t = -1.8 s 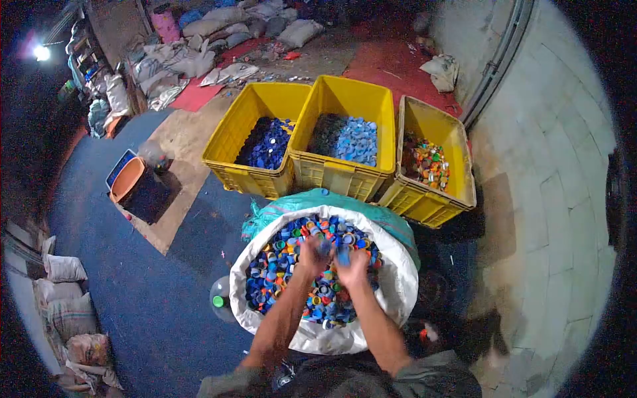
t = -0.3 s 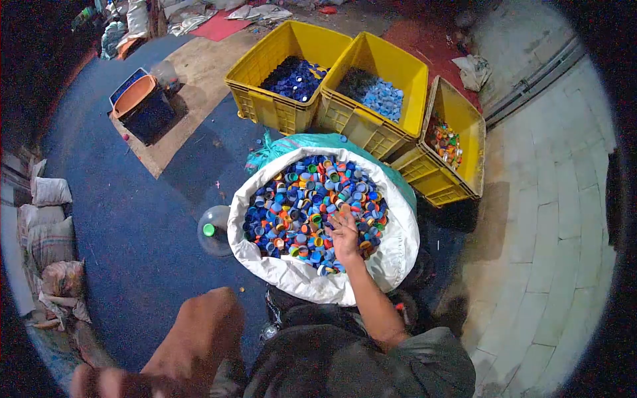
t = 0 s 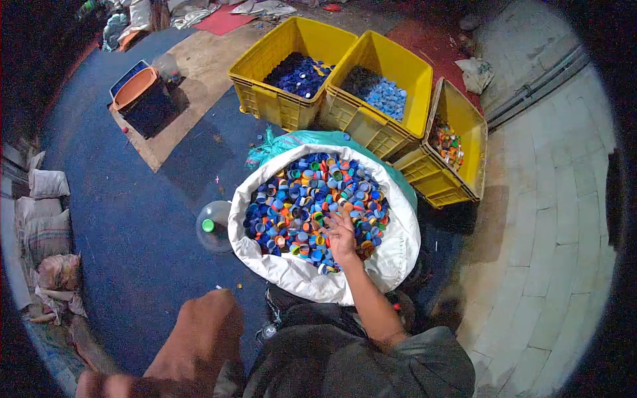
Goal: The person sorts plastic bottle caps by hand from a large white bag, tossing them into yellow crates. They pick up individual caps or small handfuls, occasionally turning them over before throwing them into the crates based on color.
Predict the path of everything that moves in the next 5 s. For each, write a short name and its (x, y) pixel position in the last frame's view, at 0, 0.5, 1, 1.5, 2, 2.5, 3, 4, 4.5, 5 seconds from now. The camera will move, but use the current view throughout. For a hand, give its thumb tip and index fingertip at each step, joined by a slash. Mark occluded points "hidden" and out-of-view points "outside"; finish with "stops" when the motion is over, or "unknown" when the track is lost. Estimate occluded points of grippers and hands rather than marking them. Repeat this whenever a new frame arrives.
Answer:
gold bottle cap: hidden hidden hidden hidden hidden hidden hidden (284, 237) (297, 234) (303, 233)
handful of light blue caps: hidden hidden hidden hidden (319, 216) (344, 242) hidden hidden (335, 241) hidden
right hand: (334, 228)/(339, 207) (321, 231)/(325, 215) (286, 213)/(281, 201) (281, 209)/(272, 192) (319, 217)/(316, 207) (345, 239)/(343, 230) (343, 232)/(347, 228) (316, 242)/(319, 238) (340, 228)/(335, 227) (300, 239)/(303, 226)

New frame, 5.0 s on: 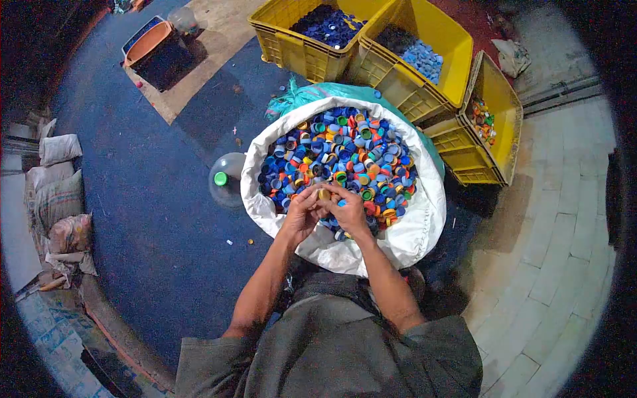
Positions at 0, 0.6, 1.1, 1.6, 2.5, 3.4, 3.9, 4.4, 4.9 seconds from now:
gold bottle cap: (323, 195) (374, 170) hidden hidden hidden hidden hidden hidden hidden
handful of light blue caps: hidden hidden (379, 226) (379, 229) (380, 212) hidden hidden hidden hidden
left hand: (316, 190)/(324, 184) (314, 198)/(314, 202) (333, 220)/(335, 209) (340, 214)/(342, 206) (350, 183)/(355, 184) (330, 148)/(332, 150) (330, 176)/(327, 176) (337, 173)/(328, 168) (339, 168)/(328, 159)
right hand: (320, 202)/(325, 187) (376, 174)/(378, 170) (385, 210)/(379, 206) (385, 212)/(380, 210) (394, 207)/(386, 201) (412, 190)/(415, 187) (390, 153)/(402, 139) (381, 150)/(391, 139) (395, 151)/(403, 145)

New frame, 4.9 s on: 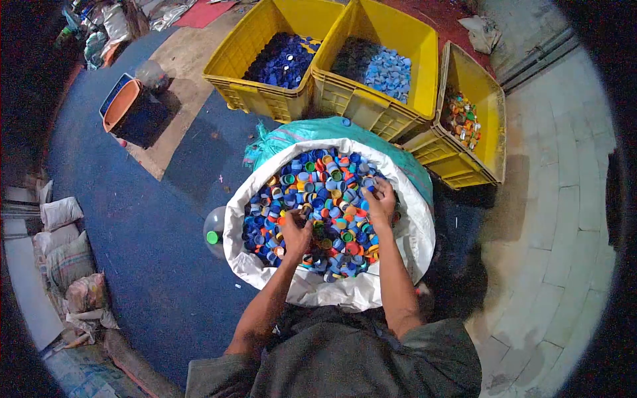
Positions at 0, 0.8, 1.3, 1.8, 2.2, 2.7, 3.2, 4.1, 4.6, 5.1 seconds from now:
handful of dark blue caps: (372, 189) (364, 227) hidden hidden hidden (331, 218) (313, 208) (293, 65) hidden hidden
handful of dark blue caps: hidden hidden (272, 231) hidden hidden hidden (258, 224) hidden hidden hidden
left hand: (312, 220)/(300, 213) (314, 204)/(307, 194) (265, 223)/(271, 221) (264, 229)/(265, 231) (276, 216)/(262, 212) (278, 209)/(265, 202) (250, 215)/(260, 210) (240, 67)/(253, 75) (237, 166)/(239, 170) (258, 230)/(257, 230)
right hand: (365, 191)/(374, 181) (369, 211)/(367, 217) (306, 200)/(310, 191) (280, 199)/(292, 187) (296, 192)/(300, 184) (340, 201)/(328, 198) (321, 198)/(311, 190) (291, 78)/(292, 79) (303, 149)/(306, 140) (292, 202)/(294, 195)

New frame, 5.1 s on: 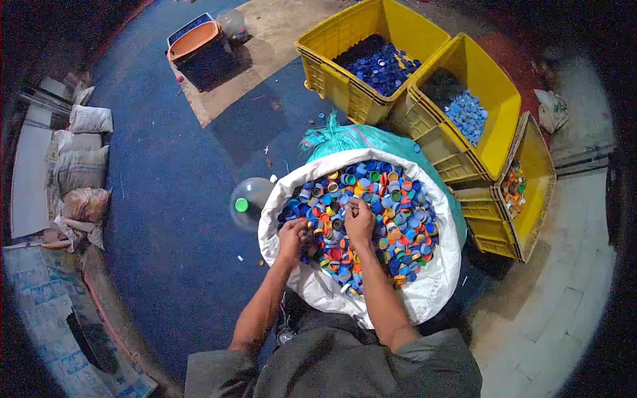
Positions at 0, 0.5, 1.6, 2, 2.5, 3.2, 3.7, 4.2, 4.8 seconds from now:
large white bag of caps: (359, 236) (364, 235) (373, 238) (369, 236) stops
left hand: (303, 220)/(302, 220) (315, 170)/(304, 164) (340, 174)/(339, 163) (324, 159)/(318, 153) (321, 187)/(315, 167) (343, 232)/(336, 214) (350, 248)/(339, 223) (352, 245)/(342, 224) (315, 217)/(320, 221)
right hand: (348, 206)/(352, 201) (379, 201)/(383, 193) (325, 192)/(328, 188) (340, 227)/(341, 214) (368, 250)/(380, 226) (383, 259)/(398, 241) (376, 249)/(389, 231) (407, 264)/(405, 252) (359, 258)/(372, 248)

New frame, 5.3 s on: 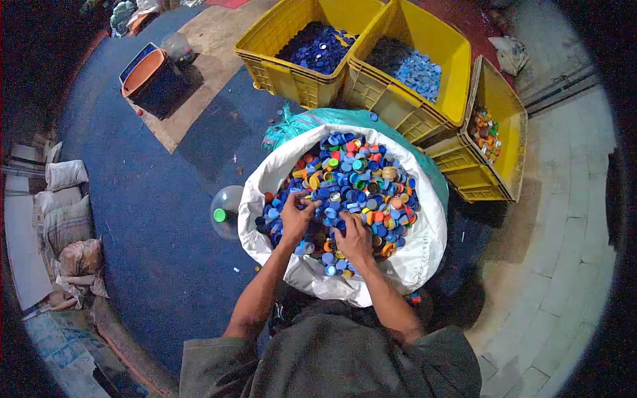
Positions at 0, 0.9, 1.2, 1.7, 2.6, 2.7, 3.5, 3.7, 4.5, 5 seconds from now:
dark blue bottle cap: hidden (359, 220) (354, 152) hidden hidden hidden hidden hidden hidden hidden
handful of dark blue caps: (296, 207) (311, 191) (313, 139) hidden hidden hidden hidden hidden hidden hidden
left hand: (317, 204)/(305, 196) (307, 179)/(317, 179) (300, 123)/(314, 123) (277, 122)/(281, 120) (343, 216)/(321, 204) (342, 215)/(321, 204) (292, 222)/(292, 224) (313, 228)/(304, 225) (328, 228)/(316, 218) (319, 224)/(311, 214)
right hand: (336, 228)/(345, 213) (370, 215)/(360, 204) (370, 145)/(361, 141) (391, 112)/(385, 105) (376, 221)/(382, 210) (373, 223)/(380, 211) (348, 208)/(363, 195) (347, 205)/(363, 194) (375, 230)/(371, 225) (345, 229)/(351, 222)

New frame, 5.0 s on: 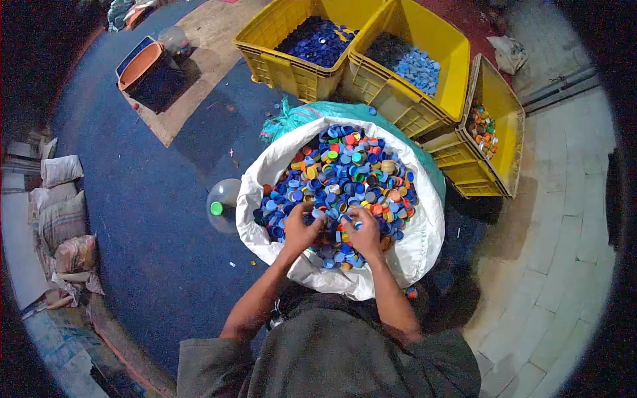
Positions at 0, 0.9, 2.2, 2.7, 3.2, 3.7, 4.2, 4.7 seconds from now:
dark blue bottle cap: hidden hidden hidden hidden hidden hidden (362, 217) (347, 220)
left hand: (319, 217)/(311, 206) (284, 210)/(296, 211) (407, 30)/(421, 52) (309, 170)/(309, 168) (292, 218)/(287, 214) (311, 222)/(298, 208) (318, 220)/(308, 203) (298, 218)/(294, 210)
right hand: (345, 221)/(351, 214) (333, 209)/(335, 207) (468, 103)/(458, 96) (371, 196)/(377, 188) (333, 205)/(341, 186) (330, 204)/(336, 184) (368, 211)/(356, 203) (344, 208)/(343, 210)

